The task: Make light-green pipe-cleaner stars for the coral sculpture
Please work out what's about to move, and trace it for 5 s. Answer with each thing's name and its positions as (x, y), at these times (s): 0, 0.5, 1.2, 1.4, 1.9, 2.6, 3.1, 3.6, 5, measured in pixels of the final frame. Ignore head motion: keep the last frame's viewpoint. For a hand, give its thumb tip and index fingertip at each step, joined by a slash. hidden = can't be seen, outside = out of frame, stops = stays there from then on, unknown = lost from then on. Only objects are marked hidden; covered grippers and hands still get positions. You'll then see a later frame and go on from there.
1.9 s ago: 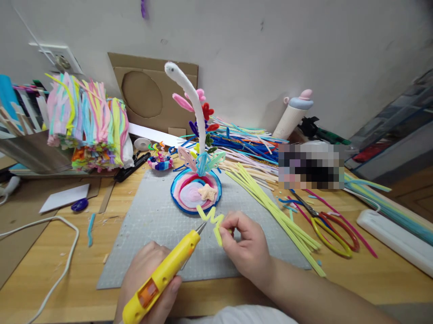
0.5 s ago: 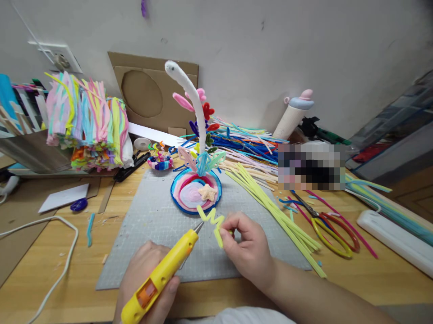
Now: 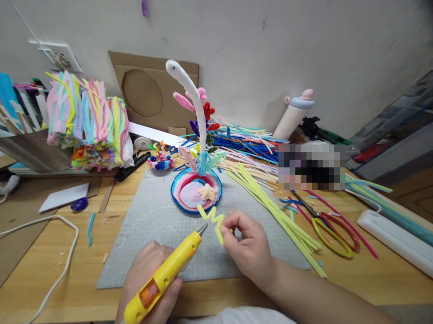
yellow hot glue gun: (166, 273) (160, 271) (156, 264) (154, 266) (128, 240) (140, 203) (135, 218) stops
light-green pipe-cleaner star piece: (213, 219) (212, 219) (207, 229) (207, 229) (212, 211) (202, 231) (211, 231) (211, 233) (212, 235)
left hand: (178, 272)/(180, 278) (173, 271)/(178, 272) (168, 262)/(173, 266) (167, 265)/(172, 269) (140, 244)/(135, 241) (159, 223)/(158, 215) (200, 239)/(202, 235) (200, 238)/(203, 242) (203, 237)/(206, 242)
right hand: (222, 229)/(225, 236) (221, 230)/(224, 237) (216, 241)/(220, 249) (216, 239)/(220, 247) (222, 217)/(221, 221) (213, 231)/(212, 236) (218, 230)/(217, 230) (217, 233)/(216, 233) (217, 235)/(217, 238)

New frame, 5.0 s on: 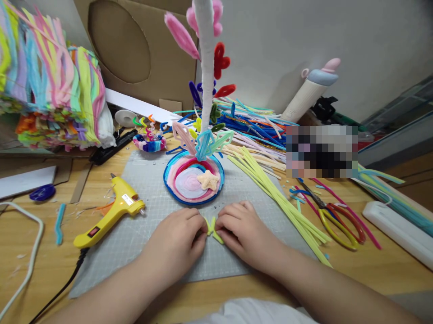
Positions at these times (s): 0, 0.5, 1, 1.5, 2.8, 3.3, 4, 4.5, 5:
right hand: (218, 230)/(218, 233) (218, 231)/(217, 235) (218, 231)/(217, 235) (218, 232)/(218, 235) (217, 248)/(218, 237) (218, 247)/(218, 239) (217, 246)/(218, 239) stops

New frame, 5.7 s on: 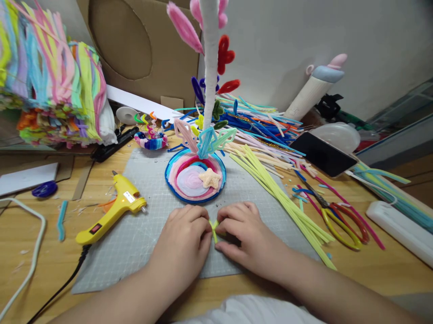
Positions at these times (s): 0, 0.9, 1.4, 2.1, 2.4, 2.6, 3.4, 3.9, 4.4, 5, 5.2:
left hand: (208, 231)/(212, 237) (206, 231)/(209, 237) (205, 233)/(210, 224) (205, 232)/(210, 225) (206, 232)/(210, 225) (206, 231)/(210, 224) (206, 232)/(210, 225) (206, 232)/(210, 225) (205, 232)/(210, 223) (205, 232)/(210, 225) (205, 233)/(209, 227)

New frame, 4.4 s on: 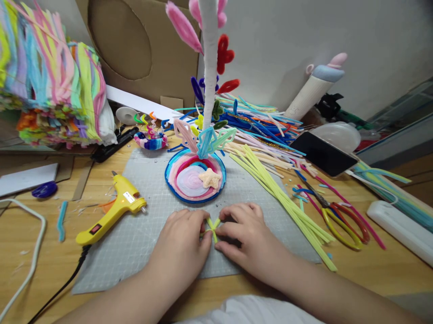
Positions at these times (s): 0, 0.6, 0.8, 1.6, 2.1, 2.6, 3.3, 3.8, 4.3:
left hand: (205, 232)/(210, 223) (205, 232)/(210, 225) (205, 233)/(209, 227) (206, 232)/(210, 226) (205, 233)/(209, 225) (206, 232)/(210, 226) (201, 234)/(210, 227) (193, 222)/(202, 207) (191, 219)/(201, 206)
right hand: (218, 242)/(218, 240) (218, 242)/(218, 240) (218, 242)/(218, 239) (218, 242)/(219, 241) (216, 242)/(219, 240) (217, 243)/(217, 234) (215, 249)/(213, 236) (213, 251)/(214, 237) (217, 239)/(214, 239)

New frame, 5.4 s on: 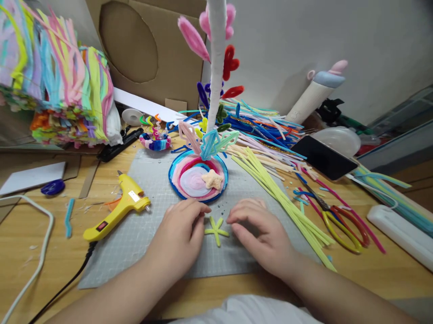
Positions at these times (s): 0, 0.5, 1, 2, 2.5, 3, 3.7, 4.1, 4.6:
left hand: (202, 219)/(212, 217) (223, 231)/(220, 218) (217, 228)/(217, 236) (206, 217)/(202, 232) (208, 223)/(216, 223) (207, 221)/(212, 229) (208, 233)/(211, 235) (209, 231)/(211, 235) (213, 233)/(215, 236)
right hand: (235, 224)/(228, 227) (240, 216)/(221, 226) (236, 220)/(217, 230) (245, 206)/(222, 209) (224, 224)/(216, 219) (220, 224)/(218, 228) (222, 234)/(221, 234) (221, 231)/(219, 233) (226, 236)/(227, 239)

